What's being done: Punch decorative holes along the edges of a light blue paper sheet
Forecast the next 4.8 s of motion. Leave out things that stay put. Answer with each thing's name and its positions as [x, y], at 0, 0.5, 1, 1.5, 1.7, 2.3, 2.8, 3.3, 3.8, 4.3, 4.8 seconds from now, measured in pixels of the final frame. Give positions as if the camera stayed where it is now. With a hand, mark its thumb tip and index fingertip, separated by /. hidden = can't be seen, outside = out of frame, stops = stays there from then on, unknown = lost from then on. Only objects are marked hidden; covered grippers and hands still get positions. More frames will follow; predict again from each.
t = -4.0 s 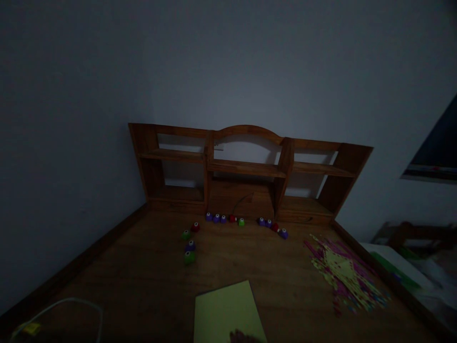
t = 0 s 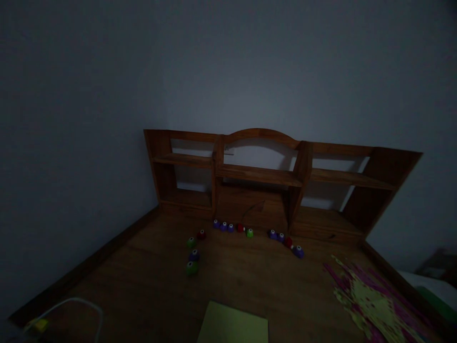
stack of colored paper with yellow top sheet: [234, 332] [243, 324] [254, 313] [256, 326] stops

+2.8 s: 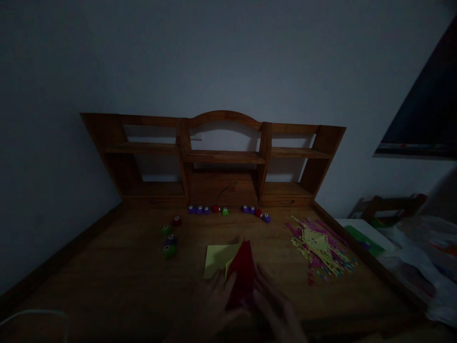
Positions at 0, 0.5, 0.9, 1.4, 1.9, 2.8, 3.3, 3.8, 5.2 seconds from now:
left hand: [238, 305]/[234, 274] [221, 294]/[234, 270] [232, 305]/[230, 272] [229, 298]/[228, 272] unknown
right hand: [257, 317]/[253, 283] [264, 290]/[261, 272] [262, 307]/[260, 278] [258, 332]/[262, 295] [264, 290]/[262, 266] [268, 294]/[257, 275] [268, 293]/[259, 271] [262, 290]/[257, 289] [246, 284]/[239, 263]

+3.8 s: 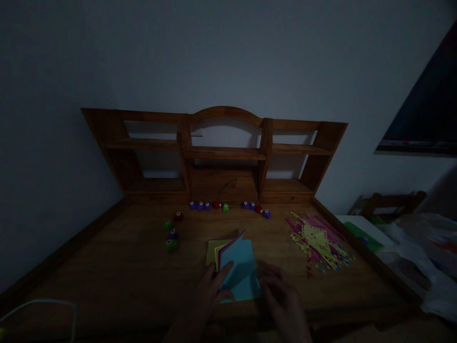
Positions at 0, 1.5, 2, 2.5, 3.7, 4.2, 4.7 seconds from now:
light blue paper sheet: hidden [244, 262] [244, 262] [242, 266] [237, 264] [301, 232] hidden
left hand: [227, 289]/[230, 265] [215, 268]/[225, 264] unknown
right hand: [262, 281]/[257, 281] [247, 275]/[240, 256] [233, 280]/[229, 258] [253, 264]/[255, 246] [246, 249]/[247, 245] [317, 244]/[314, 246] unknown

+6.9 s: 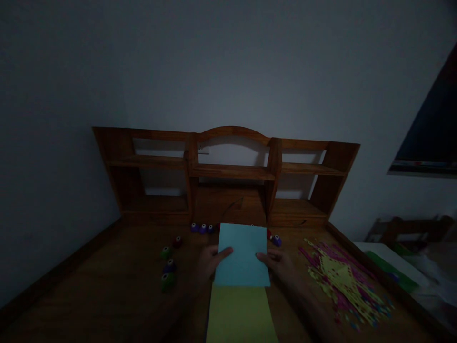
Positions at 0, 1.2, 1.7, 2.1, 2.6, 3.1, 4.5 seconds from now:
light blue paper sheet: [242, 253] hidden [272, 235] [273, 234] [257, 243] [253, 253] [253, 255]
small green craft punch: [166, 252] [166, 252] [165, 241] [164, 231] [222, 233] stops
left hand: [231, 248]/[232, 252] [218, 247]/[223, 245] unknown

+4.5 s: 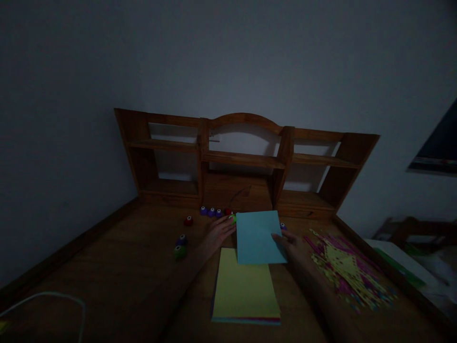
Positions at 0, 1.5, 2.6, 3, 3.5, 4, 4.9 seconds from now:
light blue paper sheet: [259, 236] [261, 247] [263, 248] [262, 247] [261, 251] [266, 257] [266, 263]
small green craft punch: [233, 218] [235, 224] [237, 229] [236, 231] [237, 226] [244, 230] [242, 231]
left hand: [232, 221]/[233, 216] [239, 226]/[240, 222] [239, 225]/[241, 225] [238, 224]/[241, 228] [241, 229]/[242, 224] [249, 240]/[247, 226] [246, 236]/[248, 230]
right hand: [275, 235]/[272, 233] [273, 240]/[270, 242] [272, 241]/[270, 243] [270, 242]/[267, 242] [271, 244]/[268, 241] [273, 238]/[270, 236] [272, 243]/[271, 245]

